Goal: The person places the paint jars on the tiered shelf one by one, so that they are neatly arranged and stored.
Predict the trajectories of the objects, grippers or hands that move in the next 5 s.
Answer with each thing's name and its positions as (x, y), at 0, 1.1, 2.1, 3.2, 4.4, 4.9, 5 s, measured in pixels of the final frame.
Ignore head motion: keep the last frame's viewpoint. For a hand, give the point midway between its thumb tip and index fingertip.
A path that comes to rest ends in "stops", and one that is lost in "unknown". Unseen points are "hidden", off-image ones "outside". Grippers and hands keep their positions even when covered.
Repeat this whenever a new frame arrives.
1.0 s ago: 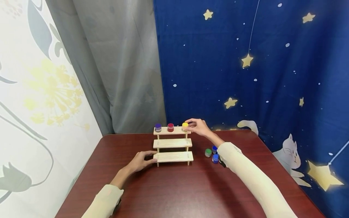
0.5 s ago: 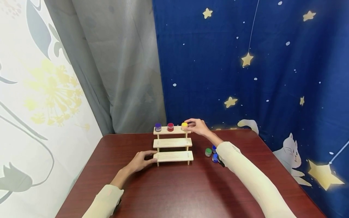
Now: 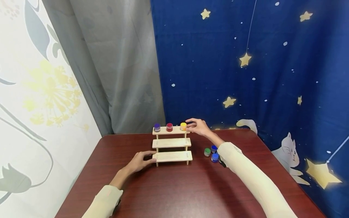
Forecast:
right hand: (183, 126) (197, 134) (214, 142) (220, 146) (220, 145) (216, 142) (215, 142)

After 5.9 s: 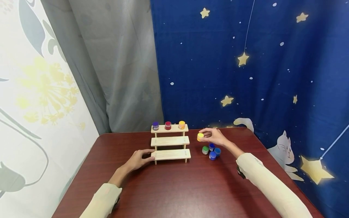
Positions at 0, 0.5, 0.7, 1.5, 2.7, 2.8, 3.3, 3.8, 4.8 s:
yellow paint jar: (200, 137) (194, 136) (191, 136) (178, 138) (159, 139) stops
right hand: (197, 137) (190, 136) (188, 136) (174, 138) (155, 139) (153, 139) (152, 139) (156, 139) (171, 140)

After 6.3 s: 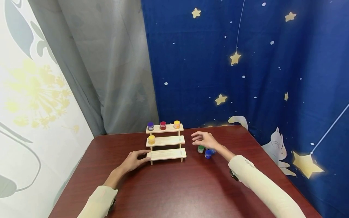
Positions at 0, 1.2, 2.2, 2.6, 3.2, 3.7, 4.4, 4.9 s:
light blue paint jar: (213, 151) (213, 151) (213, 150) (213, 151) (215, 148) (212, 143) (203, 139) (197, 139)
right hand: (189, 140) (210, 146) (210, 150) (210, 150) (213, 147) (210, 142) (201, 139) (194, 138)

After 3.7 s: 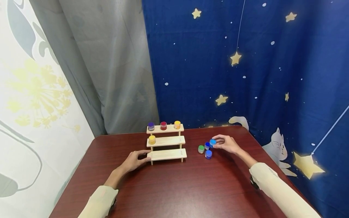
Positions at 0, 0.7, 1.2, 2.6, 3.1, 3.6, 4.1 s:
light blue paint jar: (213, 144) (204, 140) (197, 139) (177, 138) (169, 139) (164, 140) (163, 140)
right hand: (210, 143) (201, 139) (194, 138) (173, 138) (165, 139) (160, 140) (159, 140)

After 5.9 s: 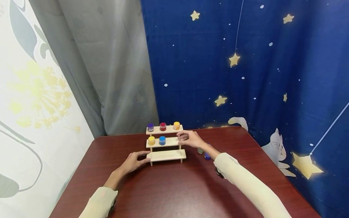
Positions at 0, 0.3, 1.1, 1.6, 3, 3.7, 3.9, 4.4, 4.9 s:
royal blue paint jar: (207, 156) (207, 156) (207, 156) (207, 156) (207, 156) (209, 155) (209, 154) (208, 151) (203, 146)
right hand: (174, 140) (178, 139) (191, 141) (198, 143) (205, 155) (206, 154) (206, 153) (205, 150) (200, 146)

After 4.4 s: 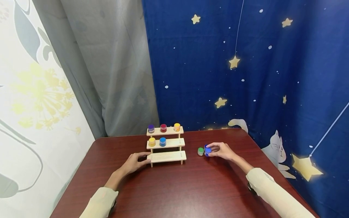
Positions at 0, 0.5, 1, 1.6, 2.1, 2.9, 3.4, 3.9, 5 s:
royal blue paint jar: (208, 152) (203, 147) (195, 144) (185, 140) (179, 139) stops
right hand: (205, 151) (200, 147) (192, 144) (181, 140) (175, 139) (177, 139) (182, 141) (189, 144) (198, 150)

